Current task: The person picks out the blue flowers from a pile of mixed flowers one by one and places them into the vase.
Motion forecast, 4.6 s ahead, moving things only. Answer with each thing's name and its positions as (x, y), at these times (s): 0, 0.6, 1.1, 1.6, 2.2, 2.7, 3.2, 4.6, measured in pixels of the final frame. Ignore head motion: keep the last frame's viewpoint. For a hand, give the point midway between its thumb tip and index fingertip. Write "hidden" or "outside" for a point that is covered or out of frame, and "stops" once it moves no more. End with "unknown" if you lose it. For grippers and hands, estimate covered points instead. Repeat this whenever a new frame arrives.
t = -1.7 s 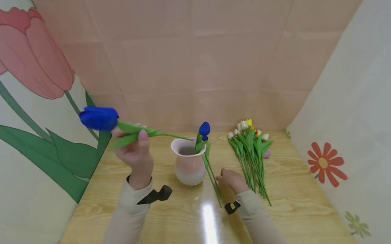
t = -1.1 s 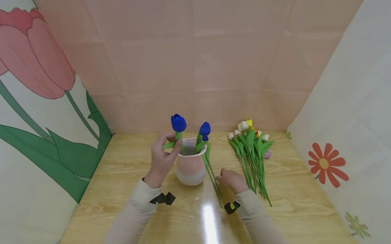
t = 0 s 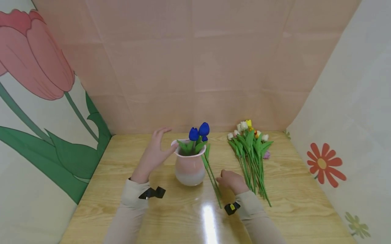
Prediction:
white tulip: (207, 168) (207, 168) (207, 168) (207, 168) (207, 168) (207, 166) (208, 166) (259, 148)
left hand: (185, 137) (179, 154) (189, 170) (191, 173) stops
right hand: (230, 179) (230, 179) (230, 179) (229, 179) (219, 172) (221, 172) (220, 167) (268, 150)

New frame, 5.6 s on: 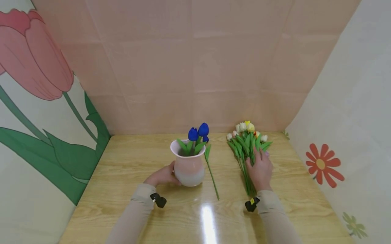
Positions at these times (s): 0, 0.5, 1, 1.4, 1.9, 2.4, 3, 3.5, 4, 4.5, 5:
blue tulip: (207, 157) (207, 157) (207, 157) (207, 157) (209, 157) (218, 133) (213, 131) (205, 138) (207, 137) (200, 138) (195, 138)
left hand: (191, 172) (192, 173) (191, 173) (191, 173) (191, 173) (191, 173) (192, 173) (180, 154) (194, 124) (215, 140) (210, 139)
right hand: (261, 152) (239, 150) (220, 165) (222, 168) (227, 168) (234, 149) (227, 151) (221, 157) (223, 156) (219, 159) (229, 150)

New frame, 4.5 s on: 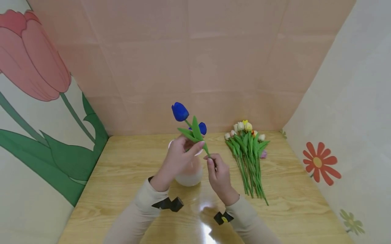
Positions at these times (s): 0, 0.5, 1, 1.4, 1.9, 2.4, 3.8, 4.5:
blue tulip: (198, 138) (192, 138) (161, 125) (143, 125) (163, 130) (170, 135) (181, 146) (192, 146)
left hand: (213, 140) (208, 138) (179, 125) (158, 120) (176, 128) (181, 129) (193, 142) (182, 150)
right hand: (217, 158) (227, 150) (227, 177) (226, 179) stops

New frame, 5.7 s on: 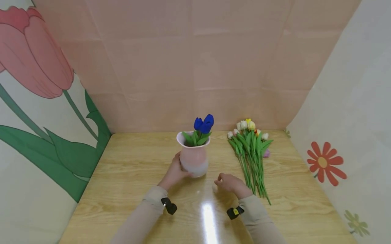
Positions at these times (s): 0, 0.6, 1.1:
blue tulip: (195, 136) (202, 124) (203, 122)
blue tulip: (199, 137) (206, 125) (207, 123)
pink and white ceramic vase: (194, 157) (201, 145) (201, 142)
left hand: (199, 161) (205, 150) (206, 147)

